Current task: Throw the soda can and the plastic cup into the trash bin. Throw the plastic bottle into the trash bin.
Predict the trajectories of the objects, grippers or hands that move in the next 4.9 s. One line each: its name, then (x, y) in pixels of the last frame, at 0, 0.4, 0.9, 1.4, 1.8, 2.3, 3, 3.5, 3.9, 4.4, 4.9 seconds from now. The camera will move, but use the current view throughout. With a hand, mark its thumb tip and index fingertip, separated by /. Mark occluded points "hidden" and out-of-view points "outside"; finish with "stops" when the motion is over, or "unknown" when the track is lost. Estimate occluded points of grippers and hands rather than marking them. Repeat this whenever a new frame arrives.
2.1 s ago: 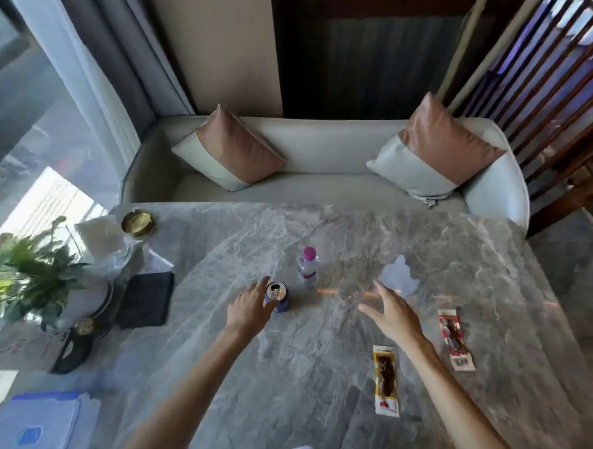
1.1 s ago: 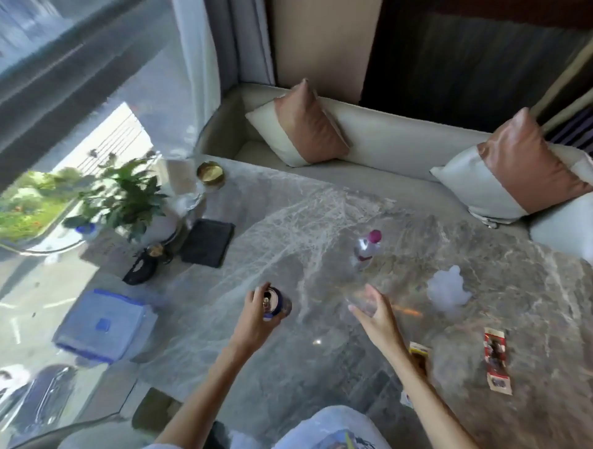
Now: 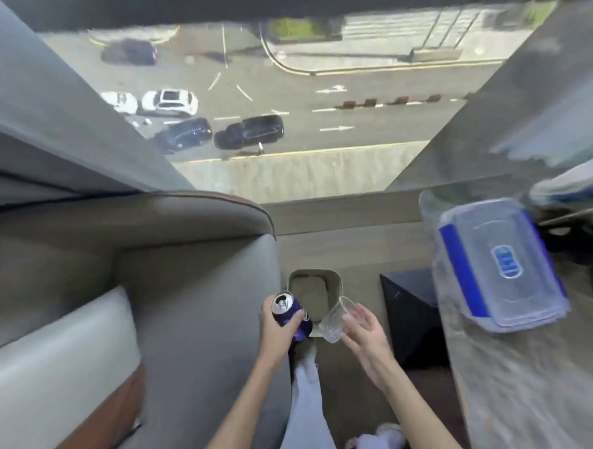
blue soda can: (291, 315) (304, 307) (302, 296) stops
clear plastic cup: (337, 320) (331, 306) hidden hidden hidden hidden hidden hidden hidden hidden hidden
plastic bottle with pink cap: outside outside outside outside outside outside outside outside outside outside (409, 286)
left hand: (303, 317)/(287, 300) (314, 300)/(303, 290) (311, 296)/(294, 281) (323, 315)/(319, 290) (435, 430)/(418, 377) outside outside outside outside outside (348, 261)/(336, 256)
right hand: (342, 320)/(354, 307) (333, 302)/(346, 302) (320, 297)/(338, 291) (340, 320)/(354, 296) (455, 448)/(467, 405) outside outside outside outside outside (530, 294)/(485, 286)

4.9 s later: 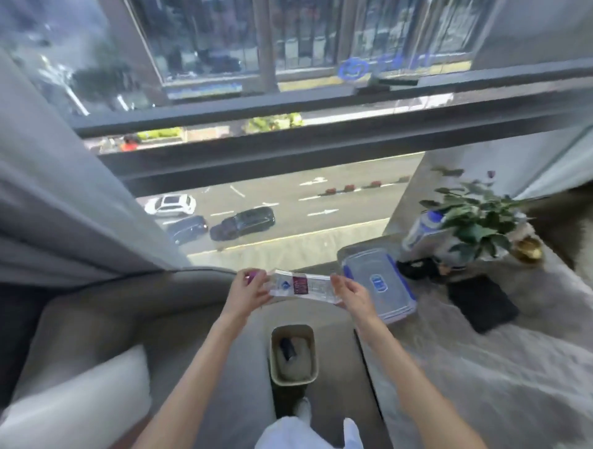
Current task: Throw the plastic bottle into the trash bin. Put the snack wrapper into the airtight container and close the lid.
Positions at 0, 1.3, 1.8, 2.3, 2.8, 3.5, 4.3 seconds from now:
plastic bottle with pink cap: (296, 285) (296, 354) (296, 328) hidden hidden hidden hidden
clear container with blue latches: (378, 288) (378, 288) (378, 288) (378, 288) (378, 288) (377, 284) (465, 394)
clear container lid with blue label: (379, 283) (379, 283) (379, 283) (379, 283) (379, 283) (380, 282) (470, 391)
left hand: (264, 272)/(262, 274) (289, 337)/(285, 341) (283, 338)/(283, 338) (342, 378)/(342, 370) (468, 399)/(474, 393) (343, 266)/(333, 266) (450, 378)/(447, 363)
right hand: (331, 277)/(327, 281) (303, 355)/(304, 365) (306, 349)/(309, 347) (399, 412)/(402, 404) outside (401, 273)/(410, 273) (506, 425)/(500, 425)

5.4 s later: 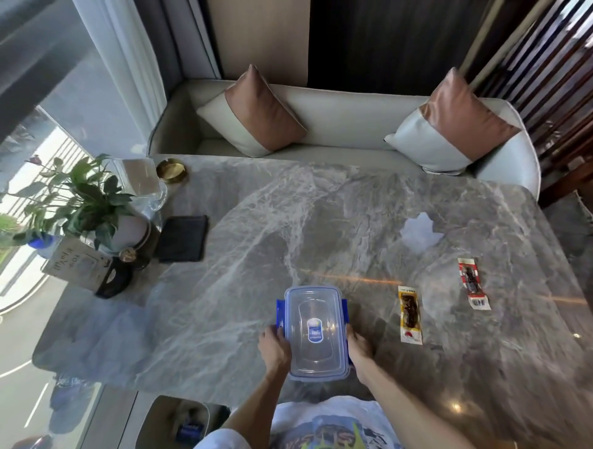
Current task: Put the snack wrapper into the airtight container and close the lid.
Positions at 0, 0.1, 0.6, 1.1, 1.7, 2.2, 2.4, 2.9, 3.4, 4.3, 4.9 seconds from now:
clear container with blue latches: (315, 334) (316, 333) (322, 331) (299, 322) (287, 319) stops
clear container lid with blue label: (315, 331) (316, 328) (357, 320) (380, 335) (352, 321) stops
yellow snack wrapper: (410, 315) (410, 315) (410, 315) (410, 315) (410, 315) (410, 315) (410, 315) (409, 313) (410, 313) (335, 327) (277, 323)
red snack wrapper: (473, 282) (473, 282) (473, 282) (473, 282) (473, 282) (473, 282) (473, 282) (472, 282) (460, 303) (338, 314) (288, 317)
left hand: (279, 334)/(280, 335) (281, 332)/(271, 329) (310, 315)/(315, 304) (256, 316)/(257, 305) (256, 320)/(246, 308) (342, 285)/(349, 275) (388, 280)/(388, 285) (420, 311)/(398, 303) (417, 313)/(409, 310) (333, 326)/(340, 319) (259, 317)/(262, 305)
right hand: (349, 324)/(340, 334) (352, 317)/(352, 321) (378, 326)/(387, 308) (400, 342)/(408, 328) (361, 319)/(382, 309) (453, 331)/(456, 330) (494, 301)/(490, 302) (481, 288)/(487, 290) (473, 315)/(470, 313) (365, 303)/(365, 288) (310, 313)/(312, 311)

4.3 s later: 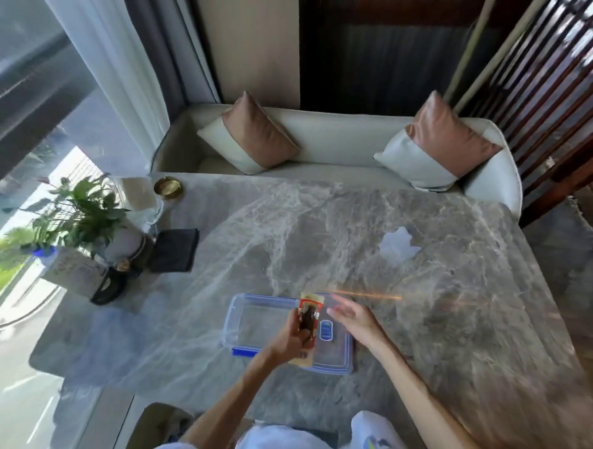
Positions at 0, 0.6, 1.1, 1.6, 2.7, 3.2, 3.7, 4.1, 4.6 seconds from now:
clear container lid with blue label: (326, 331) (326, 331) (326, 331) (326, 331) (326, 331) (328, 331) (343, 315) (298, 281) (265, 317)
yellow snack wrapper: (306, 335) (251, 330) (269, 331) (273, 325) (277, 335) (277, 335) (277, 335) (277, 335) hidden
red snack wrapper: (309, 322) (266, 325) (274, 330) (277, 323) (277, 331) stops
left hand: (301, 333)/(307, 326) (232, 323)/(237, 313) (249, 318)/(253, 312) (253, 315)/(251, 309) (281, 287)/(280, 290) (325, 300)/(329, 288) (330, 280)/(328, 272) (262, 274)/(255, 266) (228, 319)/(225, 313)
right hand: (329, 311)/(332, 298) (282, 321)/(285, 319) (289, 334)/(289, 329) (283, 325)/(288, 324) (330, 329)/(328, 334) (342, 365)/(344, 364) (363, 347)/(368, 339) (324, 293)/(338, 274) (293, 320)/(299, 307)

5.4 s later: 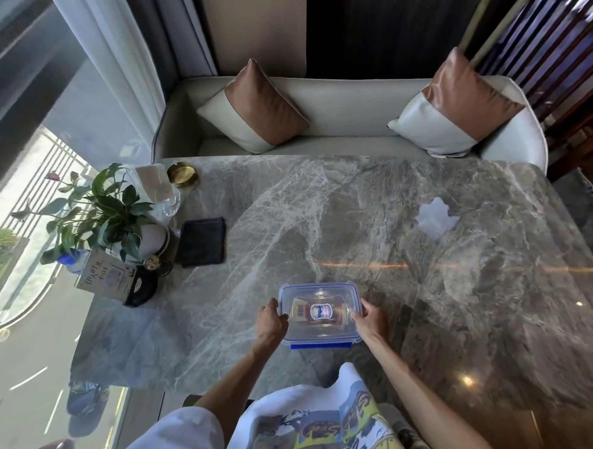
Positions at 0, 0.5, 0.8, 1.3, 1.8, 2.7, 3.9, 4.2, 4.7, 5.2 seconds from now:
clear container with blue latches: (321, 318) (318, 316) (317, 315) (319, 314) (317, 317) (315, 313) (200, 337) (130, 354) (112, 347) (113, 345)
clear container lid with blue label: (321, 312) (319, 311) (319, 310) (319, 309) (317, 312) (316, 308) (194, 335) (122, 354) (105, 345) (105, 344)
red snack wrapper: (320, 313) (320, 313) (320, 313) (320, 313) (319, 313) (317, 312) (209, 335) (145, 350) (125, 342) (121, 343)
left hand: (285, 315)/(278, 307) (316, 288)/(313, 264) (321, 290)/(322, 278) (321, 287)/(319, 264) (293, 320)/(289, 334) (308, 326)/(303, 337) (172, 358)/(169, 355) (112, 381)/(108, 389) (95, 367)/(91, 378) (66, 363)/(45, 368)
right hand: (352, 312)/(358, 300) (331, 310)/(372, 290) (330, 310)/(373, 295) (327, 306)/(360, 311) (329, 317)/(346, 322) (320, 278)/(329, 264) (210, 325)/(214, 333) (127, 333)/(131, 335) (105, 321)/(107, 319) (122, 323)/(146, 307)

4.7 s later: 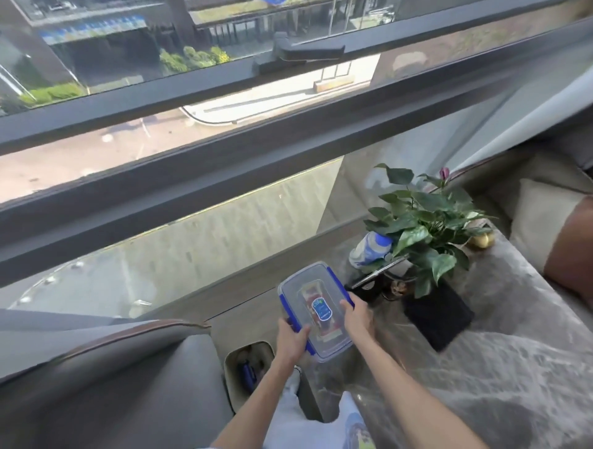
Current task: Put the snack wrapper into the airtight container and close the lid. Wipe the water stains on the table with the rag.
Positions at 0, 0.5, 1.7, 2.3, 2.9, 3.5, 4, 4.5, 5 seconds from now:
dark folded rag: (438, 315) (438, 315) (438, 315) (438, 315) (438, 315) (443, 315) (488, 401) outside outside
left hand: (311, 326)/(296, 322) (304, 302)/(287, 282) (324, 331)/(320, 303) (436, 408)/(421, 409) (450, 307)/(443, 299) (435, 306)/(426, 294) (498, 403)/(497, 396) outside outside
right hand: (344, 302)/(341, 295) (351, 318)/(365, 318) (358, 348)/(364, 321) outside (479, 337)/(478, 340) (458, 335)/(458, 334) (498, 416)/(490, 413) outside outside

